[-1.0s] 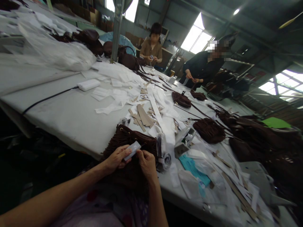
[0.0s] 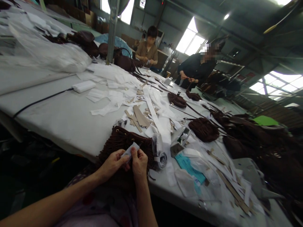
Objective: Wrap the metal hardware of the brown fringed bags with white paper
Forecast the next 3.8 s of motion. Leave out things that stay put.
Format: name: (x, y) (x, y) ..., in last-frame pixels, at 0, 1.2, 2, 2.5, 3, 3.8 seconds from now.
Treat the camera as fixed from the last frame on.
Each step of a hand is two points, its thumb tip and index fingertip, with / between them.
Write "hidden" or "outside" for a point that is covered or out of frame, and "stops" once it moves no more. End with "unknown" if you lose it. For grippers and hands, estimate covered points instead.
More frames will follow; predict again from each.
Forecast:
left hand: (131, 154)/(130, 157) (131, 154)/(128, 158) (131, 155)/(129, 157) (130, 150)/(127, 158) (127, 147)/(126, 154) (127, 150)/(131, 149)

